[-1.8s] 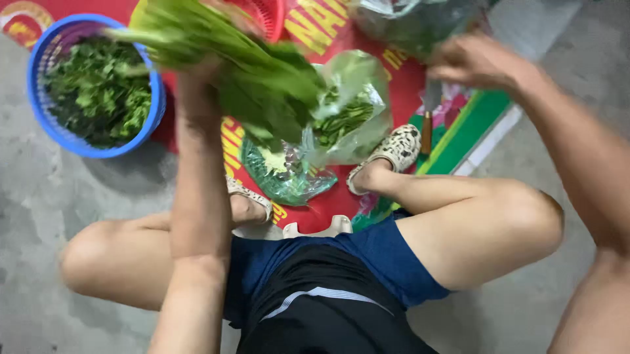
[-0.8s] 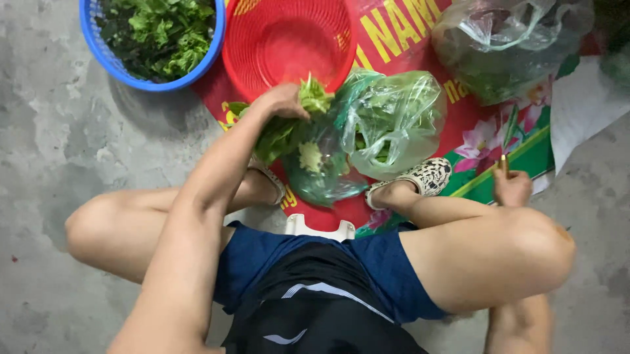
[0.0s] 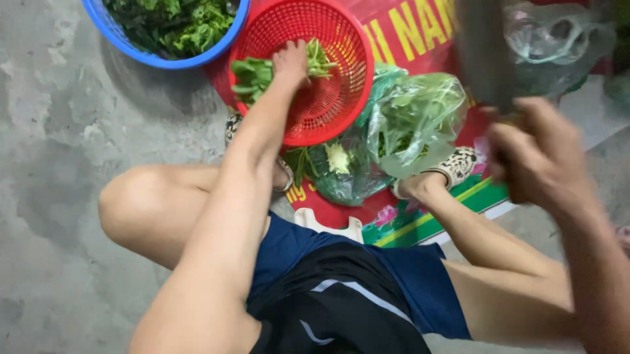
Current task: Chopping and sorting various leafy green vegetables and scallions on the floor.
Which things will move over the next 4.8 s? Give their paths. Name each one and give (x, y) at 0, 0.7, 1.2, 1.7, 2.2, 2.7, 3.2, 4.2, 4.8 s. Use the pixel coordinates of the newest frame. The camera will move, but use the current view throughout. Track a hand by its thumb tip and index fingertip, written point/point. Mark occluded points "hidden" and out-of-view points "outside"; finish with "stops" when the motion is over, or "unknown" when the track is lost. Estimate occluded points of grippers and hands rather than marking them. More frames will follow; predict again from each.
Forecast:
knife with wooden handle: (489, 79) (383, 40) (394, 55) (361, 69) (332, 66) (317, 74) (320, 84) (310, 91) (314, 100)
bunch of leafy greens: (282, 71) (283, 79) (283, 79) (283, 79) (286, 81) (290, 84) (296, 84) (299, 87) (301, 90)
loose green stems: (300, 164) (302, 154) (310, 125) (319, 93) hidden hidden hidden hidden hidden
left hand: (304, 74)/(297, 43) (309, 159)/(295, 162) (301, 143)/(295, 137) (316, 69)/(288, 41) (310, 93)/(289, 52) (307, 90)/(299, 69) (311, 94)/(303, 69) (296, 101)/(286, 82) (293, 98)/(289, 88)
right hand: (489, 125)/(479, 121) (383, 44)/(386, 62) (391, 55)/(393, 69) (374, 90)/(374, 79) (355, 106)/(349, 71) (338, 105)/(329, 72) (335, 125)/(335, 93) (330, 121)/(321, 90) (333, 128)/(327, 100)

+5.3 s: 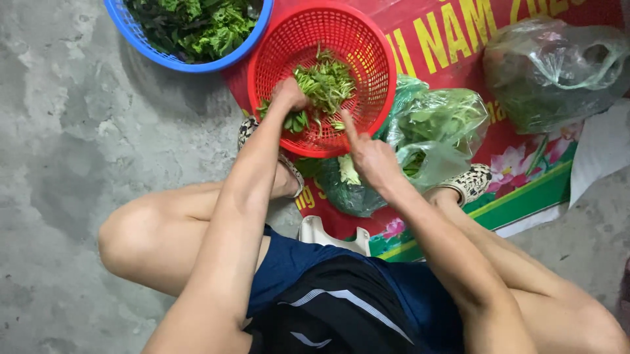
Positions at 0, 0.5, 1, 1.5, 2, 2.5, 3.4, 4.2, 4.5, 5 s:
knife with wooden handle: (339, 106) (359, 84) (338, 88) (332, 83) (334, 89) (337, 82) (321, 88) (319, 92) (355, 77) (333, 80)
bunch of leafy greens: (315, 90) (312, 85) (319, 87) (321, 83) (328, 80) (318, 86) (325, 77) (316, 77) (317, 83) (317, 77)
left hand: (308, 100)/(295, 95) (316, 86)/(302, 69) (321, 105)/(298, 66) (313, 99)/(306, 74) (317, 104)/(319, 83) (321, 97)/(308, 72) (308, 93)/(307, 86) (301, 71)/(302, 73) (315, 79)/(306, 59) (307, 79)/(300, 68)
right hand: (357, 149)/(352, 107) (370, 129)/(370, 85) (354, 127)/(349, 92) (348, 119)/(341, 85) (350, 124)/(346, 92) (357, 126)/(352, 86) (338, 117)/(330, 84) (342, 124)/(332, 88) (366, 120)/(366, 77) (348, 118)/(343, 80)

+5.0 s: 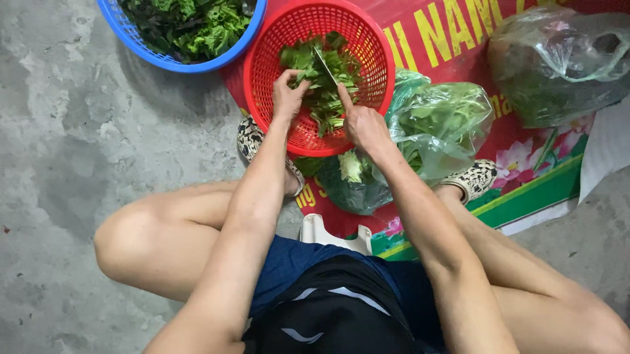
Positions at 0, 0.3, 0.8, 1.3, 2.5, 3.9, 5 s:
red plastic colander: (319, 78) (319, 78) (329, 82) (345, 85) stops
knife with wooden handle: (335, 82) (329, 91) (360, 100) (497, 185) (531, 183) (546, 187) (551, 190)
bunch of leafy greens: (321, 79) (322, 80) (327, 81) (341, 80) stops
clear pale-green plastic bag: (441, 130) (441, 130) (441, 130) (451, 142) (460, 154) (458, 147) (481, 165)
left hand: (311, 82)/(303, 71) (309, 83)/(307, 77) (300, 83)/(295, 49) (409, 158)/(410, 151) (442, 191)/(438, 186) (413, 145)/(420, 128) (455, 127)/(472, 113)
right hand: (352, 118)/(345, 81) (347, 125)/(339, 88) (383, 134)/(373, 94) (514, 221)/(511, 170) (504, 213)/(522, 205) (519, 211)/(534, 203) (525, 209)/(541, 200)

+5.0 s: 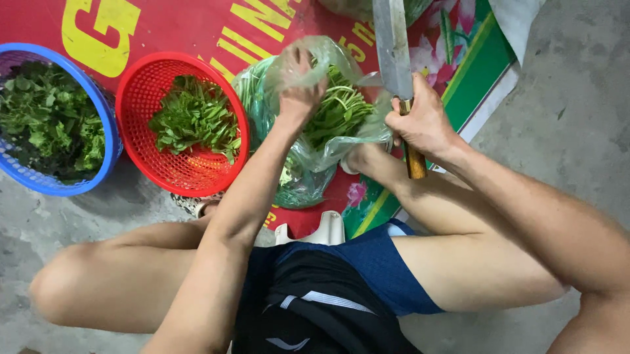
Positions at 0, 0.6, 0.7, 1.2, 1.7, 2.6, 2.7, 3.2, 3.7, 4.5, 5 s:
knife with wooden handle: (399, 79) (404, 75) (403, 78) (398, 75) (394, 76) (385, 83) (386, 80) (395, 81) (389, 79) (374, 41) (212, 117)
bunch of leafy greens: (333, 113) (343, 117) (345, 118) (342, 121) (342, 121) (341, 119) (340, 119) (325, 118) (321, 123) (114, 124) (207, 127)
clear pale-green plastic bag: (325, 103) (329, 100) (329, 101) (327, 100) (325, 101) (325, 100) (325, 99) (332, 99) (337, 102) (325, 118) (305, 111)
left hand: (324, 77)/(321, 58) (362, 137)/(348, 104) (358, 138)/(347, 98) (346, 133)/(344, 103) (345, 128)/(345, 105) (338, 125)/(336, 112) (335, 128)/(333, 115) (340, 127)/(331, 106) (339, 138)/(337, 114) (146, 126)/(120, 93) (222, 129)/(212, 117)
right hand: (389, 114)/(400, 94) (392, 111)/(403, 92) (392, 113)/(403, 93) (388, 113)/(398, 93) (386, 116)/(398, 98) (382, 120)/(391, 103) (384, 118)/(392, 100) (393, 122)/(399, 104) (391, 118)/(398, 102) (376, 79)/(394, 65) (258, 138)/(221, 111)

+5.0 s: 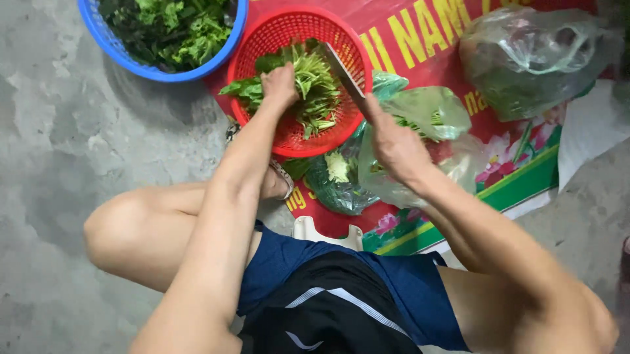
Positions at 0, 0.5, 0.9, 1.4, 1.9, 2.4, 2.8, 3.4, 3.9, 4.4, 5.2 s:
knife with wooden handle: (356, 92) (324, 84) (319, 77) (322, 86) (312, 97) (310, 93) (314, 101) (337, 92) (328, 87) (322, 85) (321, 85)
bunch of leafy greens: (287, 81) (290, 87) (293, 87) (290, 88) (299, 86) (300, 86) (302, 87) (302, 80) (305, 81) (310, 83) (316, 78)
left hand: (293, 90)/(289, 73) (296, 87)/(296, 74) (299, 89)/(299, 76) (291, 88)/(289, 72) (296, 102)/(287, 80) (291, 94)/(289, 83) (290, 93)/(289, 86) (296, 62)/(283, 50) (313, 89)/(298, 61) (298, 89)/(293, 78) (311, 106)/(306, 91)
right hand: (382, 137)/(374, 96) (340, 122)/(335, 86) (334, 112)/(328, 78) (341, 119)/(334, 86) (332, 130)/(323, 97) (326, 123)/(321, 93) (331, 132)/(324, 100) (359, 128)/(352, 89) (347, 117)/(339, 81) (344, 121)/(334, 85) (338, 118)/(328, 85)

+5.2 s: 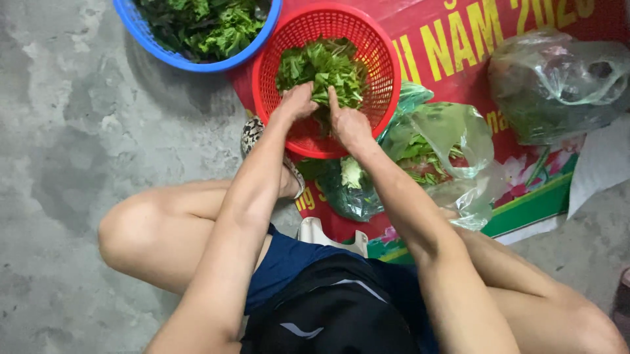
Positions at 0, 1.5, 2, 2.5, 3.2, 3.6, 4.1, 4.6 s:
knife with wooden handle: (328, 87) (333, 92) (364, 96) (345, 92) (334, 90) (351, 106) (375, 92) (397, 79)
left hand: (314, 105)/(310, 89) (313, 87)/(311, 77) (315, 61)/(315, 42) (326, 81)/(312, 66) (317, 82)/(311, 78) (297, 107)/(298, 93) (310, 82)/(318, 73) (318, 59)/(322, 52)
right hand: (340, 121)/(335, 88) (348, 125)/(346, 89) (373, 135)/(377, 93) (360, 127)/(357, 91) (353, 123)/(346, 90) (370, 138)/(366, 99) (384, 133)/(391, 87) (402, 124)/(413, 78)

